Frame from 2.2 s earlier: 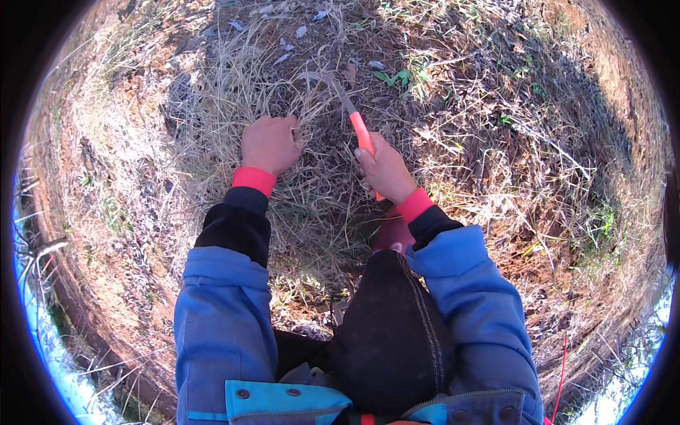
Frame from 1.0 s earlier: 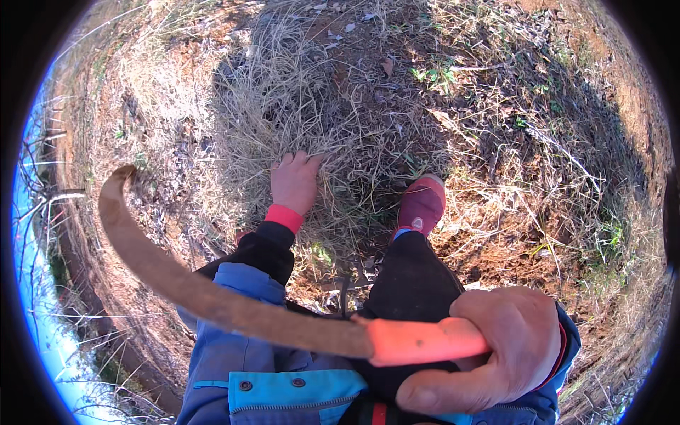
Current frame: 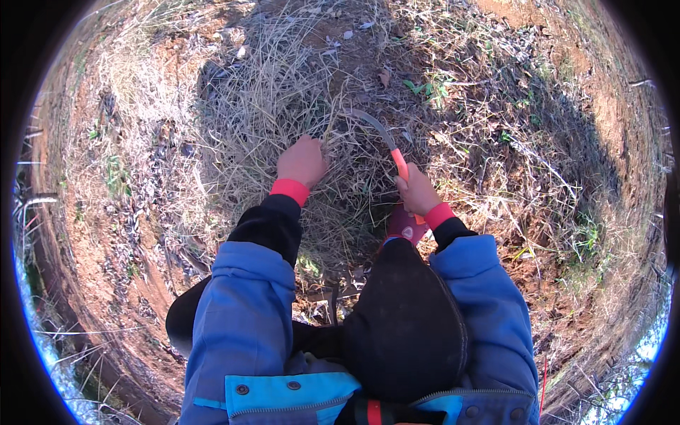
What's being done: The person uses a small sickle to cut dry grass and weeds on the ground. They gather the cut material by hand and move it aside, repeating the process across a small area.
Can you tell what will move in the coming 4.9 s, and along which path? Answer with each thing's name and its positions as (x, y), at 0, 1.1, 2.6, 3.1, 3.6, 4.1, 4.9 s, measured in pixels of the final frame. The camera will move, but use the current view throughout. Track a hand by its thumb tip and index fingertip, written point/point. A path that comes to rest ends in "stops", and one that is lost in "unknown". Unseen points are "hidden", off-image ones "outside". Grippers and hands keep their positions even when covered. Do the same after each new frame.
small sickle with orange handle: (390, 142) (392, 184) (419, 198) (380, 149) (417, 171) (402, 162) (413, 186)
bunch of dry grass: (278, 127) (283, 132) (282, 134) (274, 132) (275, 133) (272, 132) (272, 140)
left hand: (325, 160)/(316, 149) (325, 141)/(326, 139) (332, 168)/(331, 166) (312, 194)/(308, 186) (335, 153)/(344, 125) (317, 171)/(312, 152) (313, 168)/(313, 161)
right hand: (394, 179)/(402, 175) (403, 227)/(406, 218) (423, 236)/(429, 231) (392, 185)/(401, 182) (413, 207)/(420, 209) (403, 196)/(410, 198) (417, 220)/(426, 217)

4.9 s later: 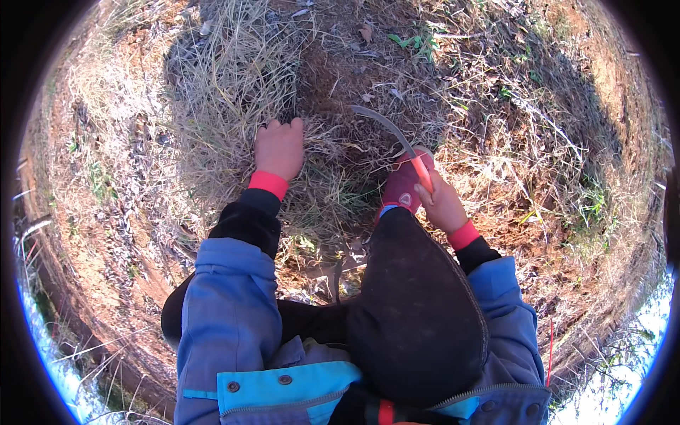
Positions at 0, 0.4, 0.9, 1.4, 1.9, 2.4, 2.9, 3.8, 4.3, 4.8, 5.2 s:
small sickle with orange handle: (408, 149) (393, 171) (428, 148) (412, 156) (411, 145) (502, 134) (441, 36) (376, 66) (341, 92) (355, 72) (392, 133)
bunch of dry grass: (246, 115) (244, 123) (244, 122) (242, 135) (231, 108) (240, 104) (225, 109) (251, 96) (253, 102) (263, 110) (263, 125)
left hand: (295, 138)/(295, 132) (291, 149)/(293, 144) (305, 172)/(303, 147) (326, 214)/(328, 193) (266, 166)/(254, 164) (282, 165)/(275, 161) (279, 179)/(273, 161) (272, 82)/(255, 59) (273, 75)/(278, 50) (274, 78)/(276, 75) (258, 94)/(263, 94)
right hand: (415, 186)/(424, 181) (406, 199)/(414, 194) (428, 187)/(434, 184) (416, 194)/(424, 189) (417, 185)/(423, 165) (509, 197)/(518, 166) (427, 80)/(430, 72) (364, 113)/(374, 94) (343, 135)/(349, 118) (351, 106)/(357, 96) (380, 170)/(388, 158)

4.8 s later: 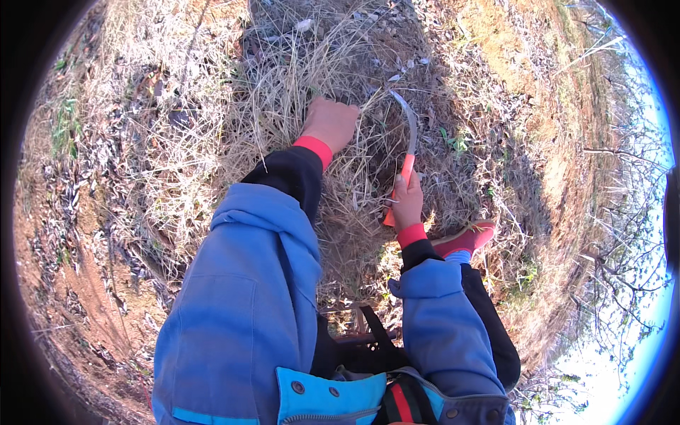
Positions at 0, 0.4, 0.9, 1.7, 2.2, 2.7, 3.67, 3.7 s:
small sickle with orange handle: (411, 149) (415, 206) (391, 207) (412, 171) (394, 230) (390, 236) hidden hidden
bunch of dry grass: (317, 143) (320, 161) (310, 168) (315, 170) (311, 184) (310, 190) (309, 202) (308, 203)
left hand: (346, 120)/(345, 117) (331, 129)/(331, 131) (330, 151)/(333, 149) (340, 153)/(335, 149) (335, 168)/(335, 165) (318, 175)/(318, 173) (298, 143)/(314, 101) (299, 144)/(311, 99)
right hand: (398, 176)/(401, 168) (398, 233)/(402, 224) (384, 236)/(391, 224) (402, 204)/(407, 203) (388, 257)/(393, 250) (383, 263)/(387, 257) (364, 222)/(363, 218) (364, 222)/(363, 218)

